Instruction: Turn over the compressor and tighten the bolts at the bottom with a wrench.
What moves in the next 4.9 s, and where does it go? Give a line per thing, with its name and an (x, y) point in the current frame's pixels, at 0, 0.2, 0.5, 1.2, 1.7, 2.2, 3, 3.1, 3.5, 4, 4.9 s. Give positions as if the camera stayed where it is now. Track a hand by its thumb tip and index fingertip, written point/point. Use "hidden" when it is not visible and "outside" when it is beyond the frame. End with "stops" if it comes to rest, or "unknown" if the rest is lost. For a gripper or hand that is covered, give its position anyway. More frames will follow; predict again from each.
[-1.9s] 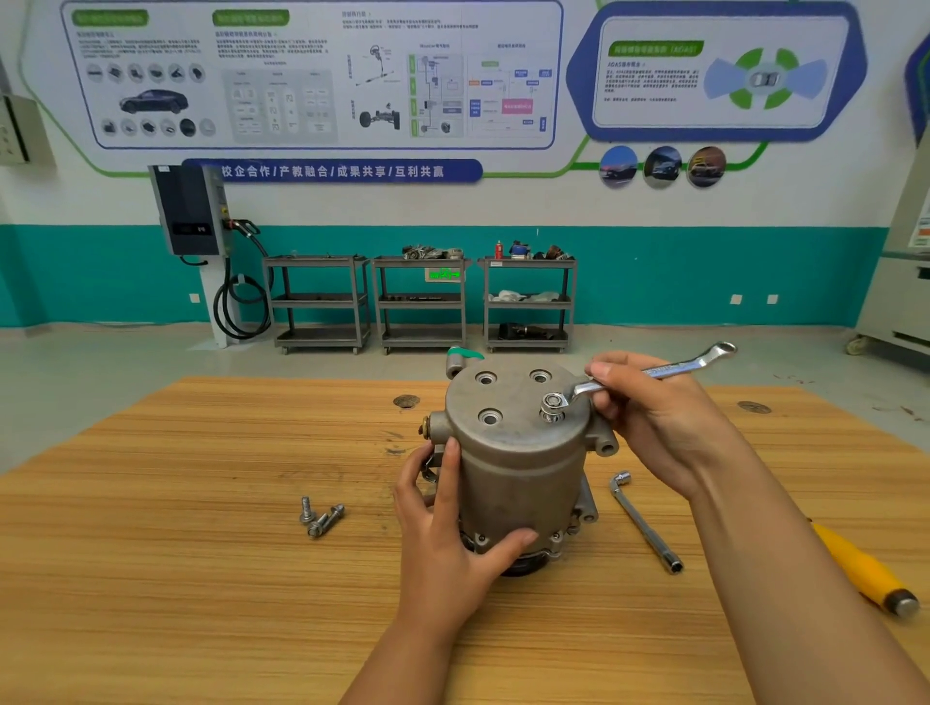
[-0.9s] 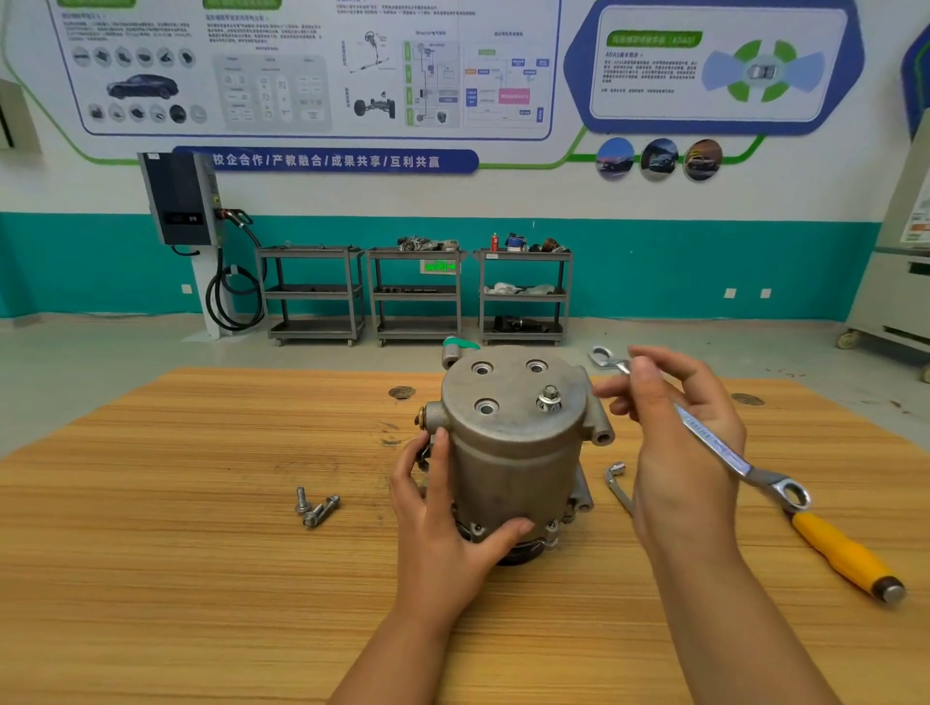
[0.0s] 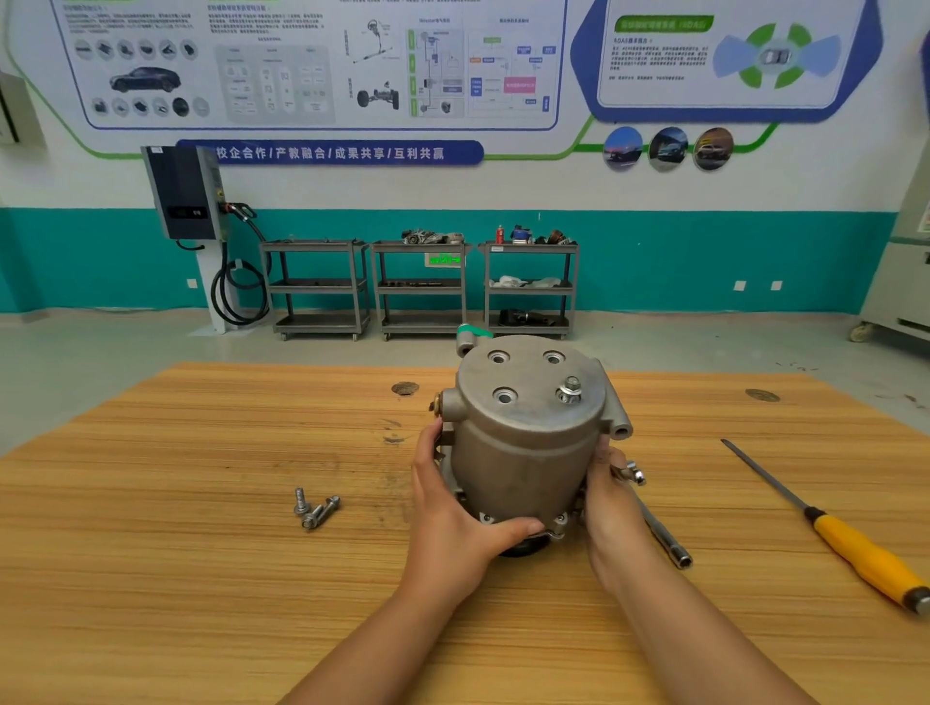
silver offset ring wrench: (625, 471) (620, 459) (596, 429) (690, 287) (632, 287) (608, 307) (592, 395) (574, 397) (503, 384) (646, 289) (614, 322)
gray metal compressor: (526, 439) (533, 423) (511, 404) (512, 396) (512, 397) (514, 396) (513, 397) (512, 398) (508, 398) (515, 396) (519, 396)
silver hex bolt: (571, 388) (574, 374) (542, 356) (543, 349) (543, 349) (545, 349) (546, 347) (545, 345) (540, 346) (546, 350) (552, 351)
left hand: (545, 526)/(446, 416) (544, 500)/(458, 394) (530, 471)/(449, 381) (535, 468)/(449, 376) (536, 465)/(450, 380) (537, 466)/(451, 378) (542, 464)/(450, 376) (540, 464)/(449, 377) stops
right hand: (598, 428)/(567, 441) (599, 417)/(573, 434) (581, 391)/(562, 415) (722, 229)/(645, 278) (616, 269)/(592, 288) (591, 298)/(581, 311) (559, 338)/(563, 365) (539, 339)/(552, 361) (499, 366)/(482, 353) (658, 274)/(644, 267) (636, 310)/(623, 313)

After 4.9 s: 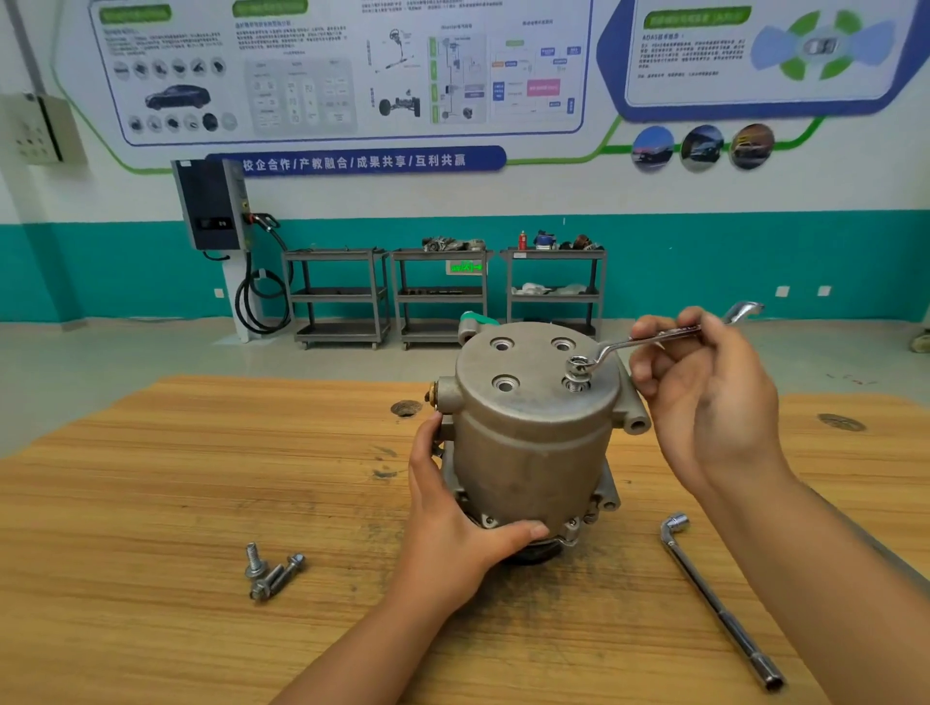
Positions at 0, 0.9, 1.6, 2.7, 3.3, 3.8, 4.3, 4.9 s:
silver offset ring wrench: (666, 336) (634, 451) (570, 428) (658, 335) (697, 380) (533, 434) (726, 315) (670, 331)
left hand: (554, 535)/(443, 409) (555, 534)/(437, 409) (557, 531)/(438, 407) (559, 533)/(436, 418) (552, 529)/(428, 420) (553, 529)/(439, 413) (554, 531)/(434, 422) (551, 526)/(436, 424)
right hand: (697, 318)/(681, 323) (634, 436)/(587, 414) (551, 396)/(527, 372) (665, 322)/(662, 314) (733, 356)/(678, 369) (523, 411)/(513, 386) (757, 290)/(703, 293) (701, 306)/(678, 315)

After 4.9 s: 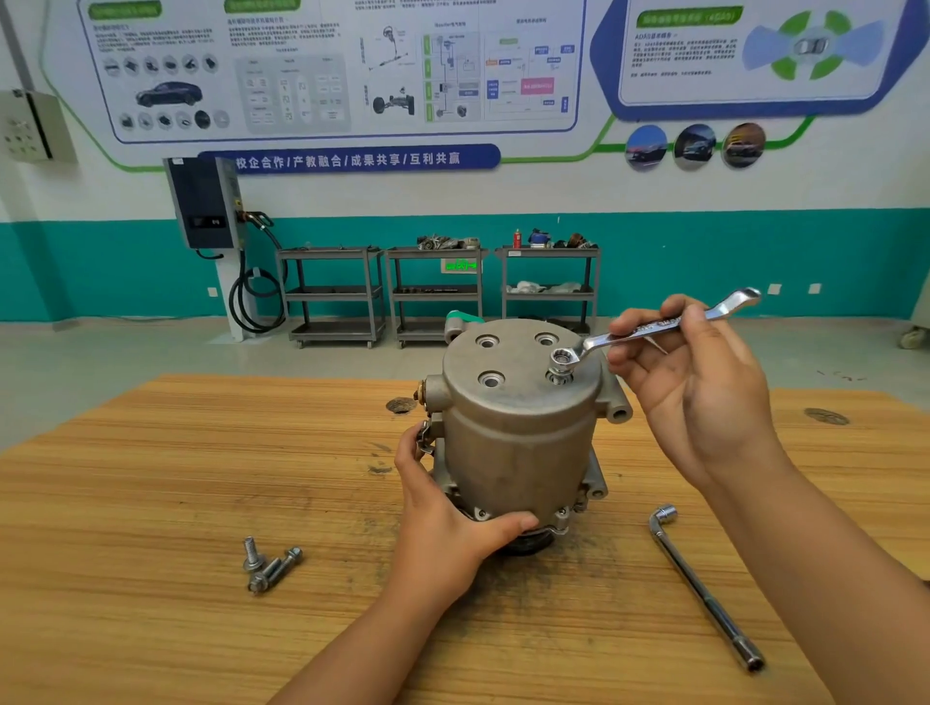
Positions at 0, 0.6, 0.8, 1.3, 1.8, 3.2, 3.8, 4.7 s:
silver offset ring wrench: (654, 327) (690, 351) (686, 366) (576, 439) (533, 417) (672, 341) (688, 381) (535, 415)
right hand: (684, 303)/(661, 311) (726, 335)/(688, 337) (726, 355)/(678, 349) (536, 431)/(531, 388) (515, 411)/(515, 375) (683, 330)/(679, 324) (676, 365)/(665, 359) (531, 403)/(521, 377)

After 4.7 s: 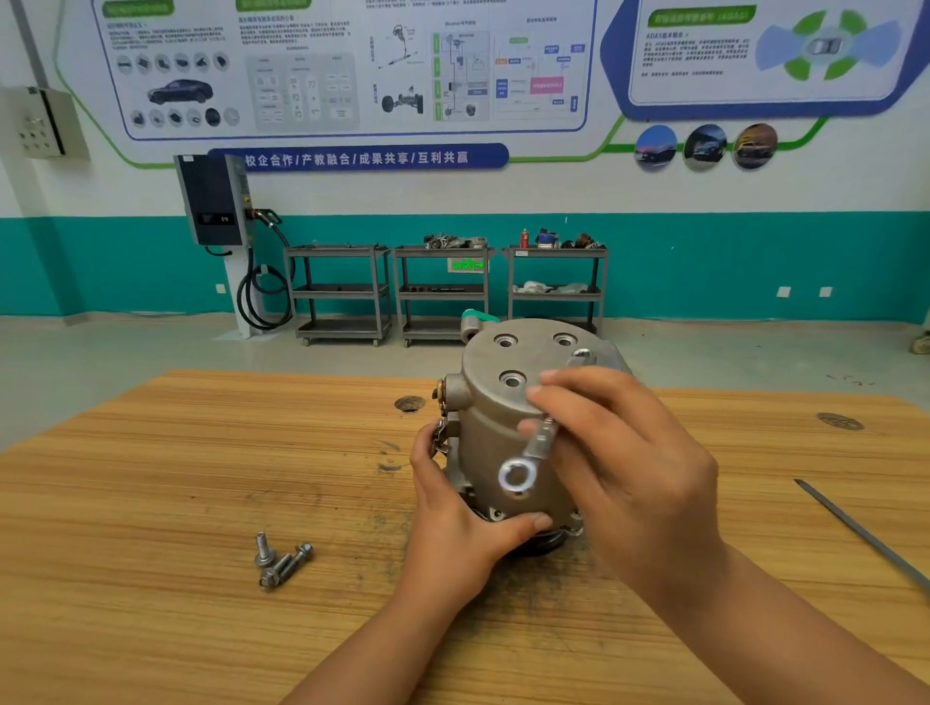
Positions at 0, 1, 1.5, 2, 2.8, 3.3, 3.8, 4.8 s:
silver offset ring wrench: (552, 416) (696, 357) (542, 426) (543, 421) (681, 322) (667, 328) (704, 382) (535, 416)
right hand: (549, 403)/(539, 377) (719, 342)/(698, 345) (534, 428)/(533, 388) (556, 404)/(542, 387) (681, 305)/(684, 301) (671, 311)/(671, 313) (672, 355)/(688, 365) (532, 424)/(507, 398)

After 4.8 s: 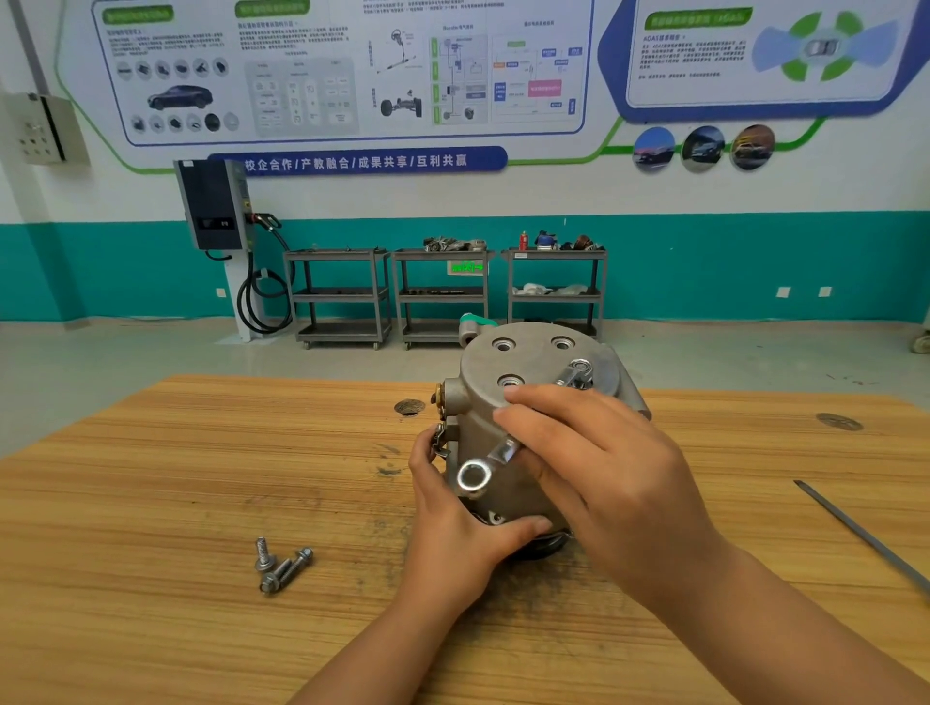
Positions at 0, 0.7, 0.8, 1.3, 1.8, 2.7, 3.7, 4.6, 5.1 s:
silver offset ring wrench: (532, 420) (688, 329) (687, 332) (692, 381) (602, 451) (690, 326) (591, 444) (712, 326) (673, 342)
right hand: (529, 428)/(504, 402) (702, 316)/(710, 299) (701, 321)/(714, 304) (714, 355)/(704, 374) (565, 415)/(564, 417) (697, 304)/(690, 299) (548, 412)/(555, 409) (710, 311)/(693, 288) (677, 330)/(663, 317)

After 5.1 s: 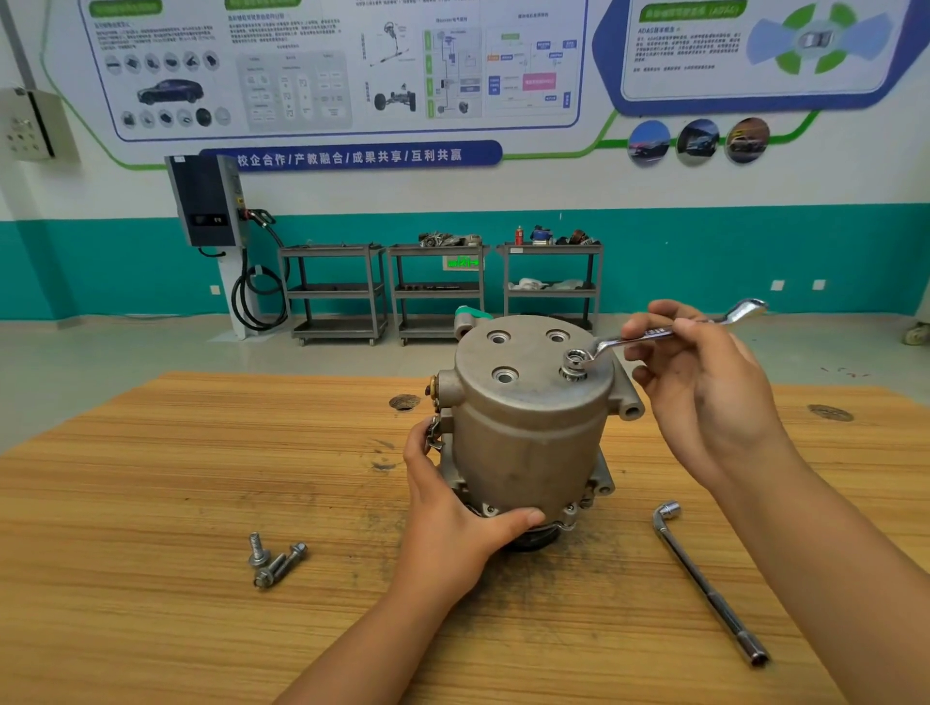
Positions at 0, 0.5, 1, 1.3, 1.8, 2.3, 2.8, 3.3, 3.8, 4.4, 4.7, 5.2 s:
silver offset ring wrench: (664, 333) (651, 328) (681, 337) (703, 357) (670, 431) (521, 420) (673, 330) (679, 323) (685, 362) (597, 442) (522, 415) (723, 305)
left hand: (545, 513)/(436, 417) (539, 512)/(432, 415) (547, 513)/(434, 417) (549, 513)/(436, 416) (545, 512)/(432, 419) (544, 506)/(439, 412) (546, 517)/(434, 418) (548, 515)/(438, 412) (547, 510)/(431, 417) (546, 515)/(436, 411) (542, 496)/(460, 417) (546, 512)/(430, 416)
right hand: (669, 321)/(655, 308) (657, 313)/(631, 304) (676, 324)/(669, 318) (673, 343)/(673, 336) (622, 368)/(618, 365) (501, 436)/(477, 400) (667, 316)/(611, 319) (703, 296)/(690, 292) (708, 338)/(701, 339) (560, 406)/(576, 388) (496, 432)/(482, 402) (822, 270)/(710, 298)

